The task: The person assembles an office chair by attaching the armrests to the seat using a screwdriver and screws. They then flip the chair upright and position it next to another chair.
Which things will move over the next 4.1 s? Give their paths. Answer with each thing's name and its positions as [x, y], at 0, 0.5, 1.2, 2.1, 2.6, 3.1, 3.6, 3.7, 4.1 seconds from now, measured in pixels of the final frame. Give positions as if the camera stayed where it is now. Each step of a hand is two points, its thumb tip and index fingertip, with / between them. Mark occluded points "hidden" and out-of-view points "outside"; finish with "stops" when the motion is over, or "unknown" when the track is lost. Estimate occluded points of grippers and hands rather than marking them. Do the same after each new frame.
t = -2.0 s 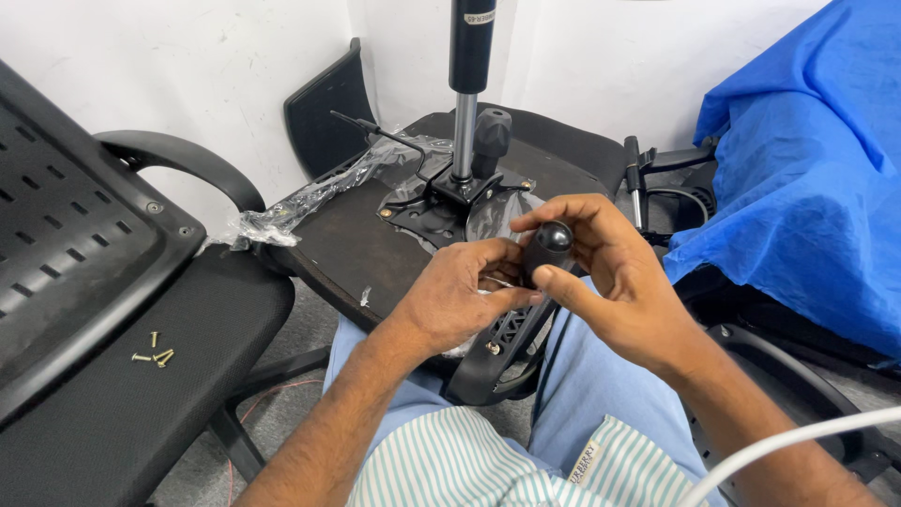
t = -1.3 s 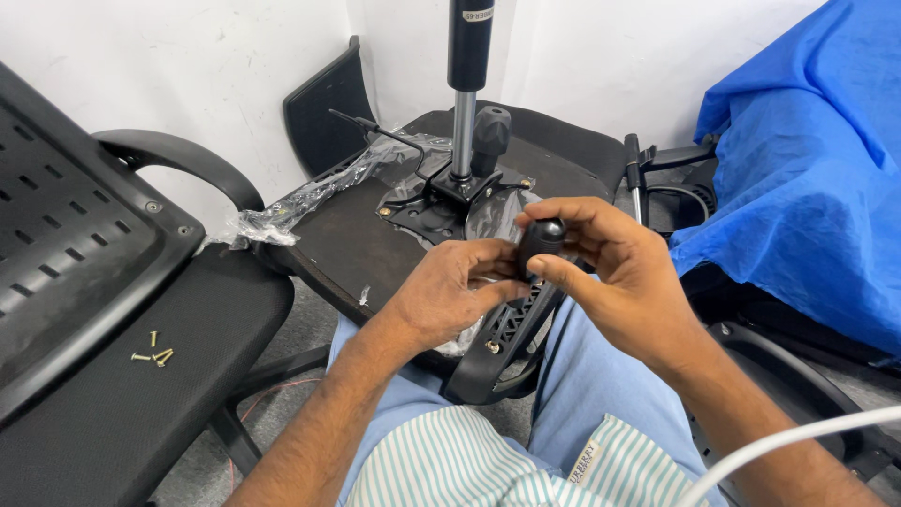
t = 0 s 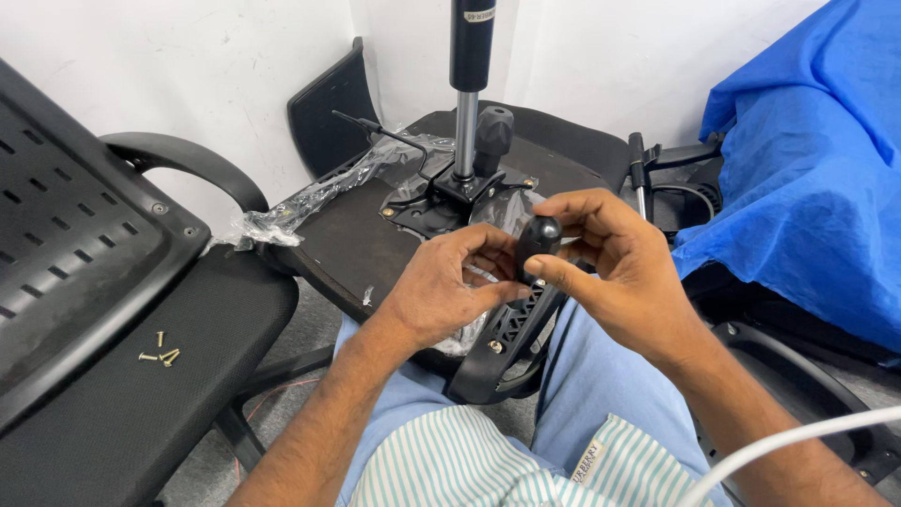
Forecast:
left hand: [530, 294]/[519, 259] [534, 297]/[520, 264] [535, 300]/[526, 272] [527, 296]/[514, 274] [529, 297]/[516, 272] [528, 302]/[512, 276] [535, 306]/[520, 277] stops

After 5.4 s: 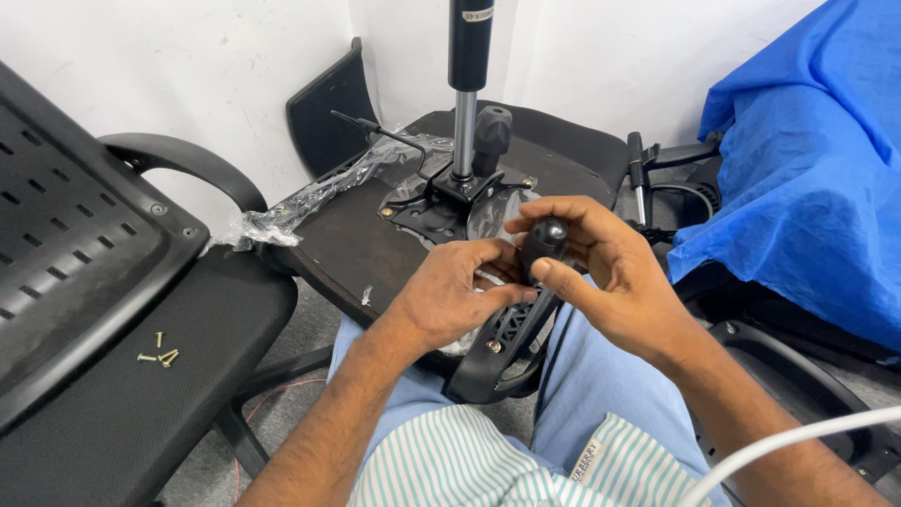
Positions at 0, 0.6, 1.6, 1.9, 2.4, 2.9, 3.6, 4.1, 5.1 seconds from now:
black-handled screwdriver: [541, 252] [531, 254] [530, 253] [535, 252] [525, 253] [531, 249] [525, 247] [525, 244] [518, 245]
right hand: [540, 274]/[537, 217] [527, 281]/[529, 216] [539, 266]/[526, 211] [529, 270]/[544, 222] [532, 275]/[522, 213] [524, 269]/[541, 220] [533, 264]/[529, 208] [531, 257]/[516, 204] [532, 251]/[512, 202]

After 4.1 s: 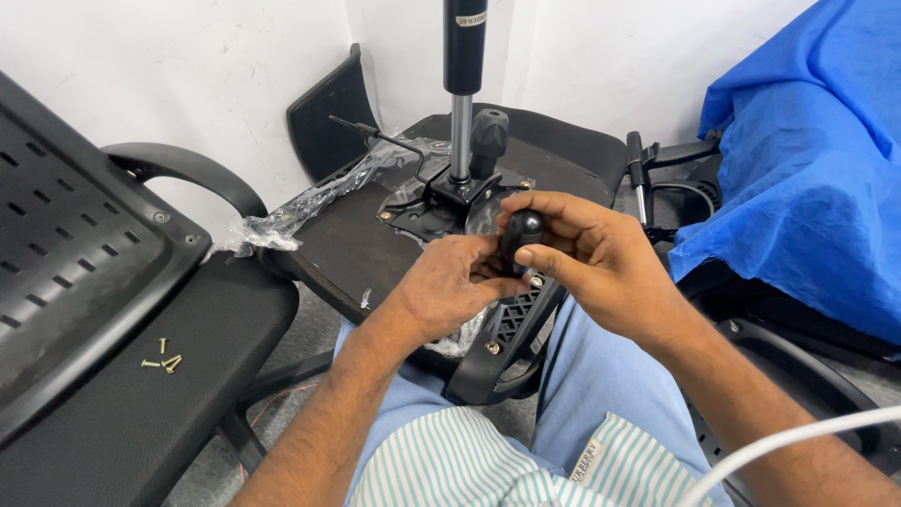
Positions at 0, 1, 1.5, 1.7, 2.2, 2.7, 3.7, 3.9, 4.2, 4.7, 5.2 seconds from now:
black-handled screwdriver: [518, 245] [511, 246] [508, 243] [500, 247] [504, 249] [514, 251] [522, 251] stops
left hand: [525, 287]/[516, 277] [526, 289]/[519, 279] [527, 284]/[523, 270] [541, 272]/[532, 262] [539, 266]/[535, 275] [544, 299]/[546, 290] [541, 293]/[542, 287] [539, 292]/[540, 283] [537, 289]/[537, 279] [537, 287]/[531, 278] [539, 292]/[526, 282]
right hand: [524, 257]/[508, 206] [525, 252]/[503, 204] [514, 252]/[505, 203] [505, 255]/[491, 206] [502, 266]/[486, 218] [501, 271]/[512, 221] [531, 263]/[502, 216] [527, 258]/[500, 217] [526, 256]/[497, 212] [520, 256]/[506, 208] [528, 257]/[500, 207]

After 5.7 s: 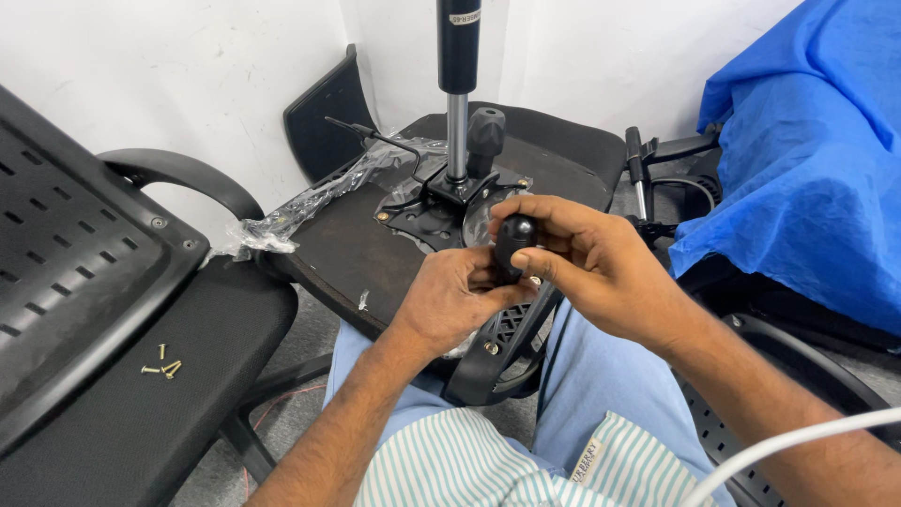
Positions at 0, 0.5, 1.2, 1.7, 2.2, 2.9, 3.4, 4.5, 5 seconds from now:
left hand: [535, 294]/[526, 281] [537, 288]/[524, 281] [534, 288]/[520, 281] [534, 289]/[522, 279] [537, 290]/[524, 279] [537, 285]/[526, 279] [543, 289]/[533, 288] [547, 268]/[541, 257] [545, 292]/[536, 289]
right hand: [518, 262]/[500, 216] [528, 256]/[500, 209] [520, 256]/[500, 211] [524, 257]/[501, 211] [528, 256]/[502, 213] [522, 256]/[510, 207] [525, 260]/[524, 214] [511, 261]/[493, 219] [507, 260]/[505, 210]

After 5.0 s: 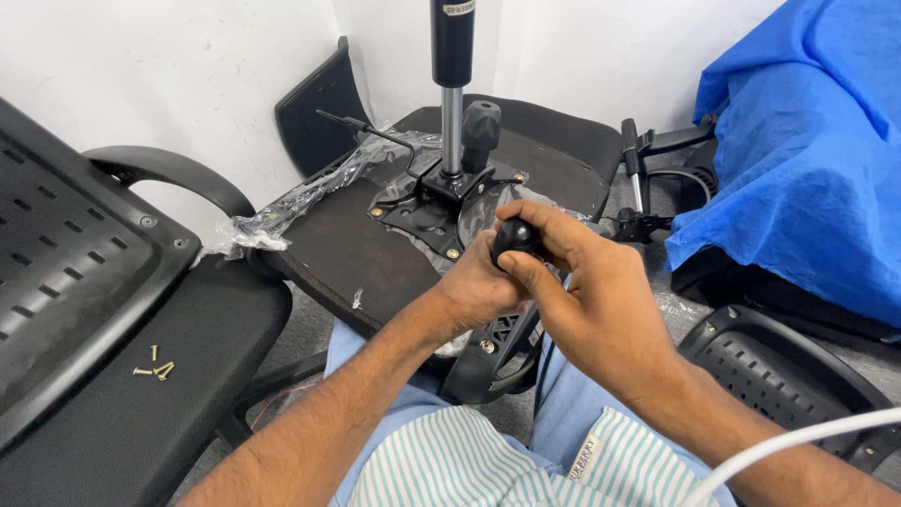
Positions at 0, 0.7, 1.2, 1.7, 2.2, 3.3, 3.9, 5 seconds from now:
black-handled screwdriver: [512, 245] [511, 254] [531, 264] [527, 251] [528, 249] [531, 246] [617, 212] [583, 341]
left hand: [547, 288]/[538, 285] [537, 265]/[537, 267] [564, 272]/[558, 289] [565, 264]/[555, 265] [565, 273]/[556, 264] [559, 278]/[553, 280] [463, 294]/[468, 277] [471, 302]/[472, 290]
right hand: [511, 258]/[509, 206] [504, 278]/[507, 223] [536, 289]/[495, 228] [527, 277]/[501, 234] [521, 275]/[510, 228] [518, 268]/[513, 206] [647, 123]/[632, 82] [543, 266]/[544, 291]

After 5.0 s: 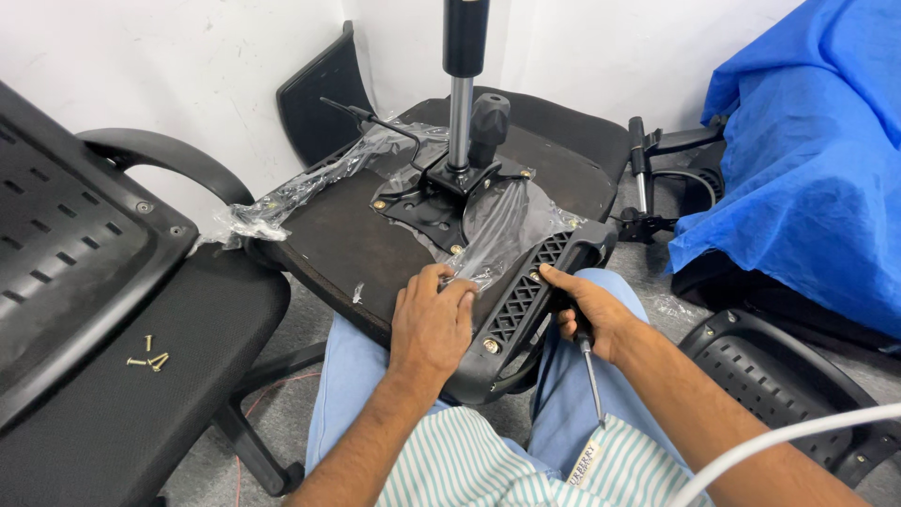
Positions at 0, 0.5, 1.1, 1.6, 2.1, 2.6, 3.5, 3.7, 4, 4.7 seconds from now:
black-handled screwdriver: [584, 342] [567, 352] [571, 346] [580, 348] [583, 343] [587, 325] [570, 381] [512, 361] [517, 356] [534, 314]
black office chair seat with gas lift and armrests: [446, 227] [443, 227] [428, 234] [418, 242] [414, 245] [418, 234] [458, 231] [460, 226] [466, 225] [440, 208]
left hand: [472, 300]/[473, 287] [518, 390]/[484, 294] [509, 349]/[476, 291] [508, 331]/[477, 281] [499, 323]/[478, 284] [490, 306]/[470, 267] [482, 290]/[469, 258] [489, 285]/[475, 251] [453, 247]/[453, 231] [381, 292]/[370, 227]
right hand: [545, 266]/[546, 290] [543, 257]/[548, 287] [542, 246]/[543, 286] [552, 225]/[548, 273] [539, 222]/[546, 271] [536, 201]/[546, 255] [492, 382]/[480, 365] [454, 396]/[482, 355] [456, 388]/[487, 340] [467, 347]/[502, 303]

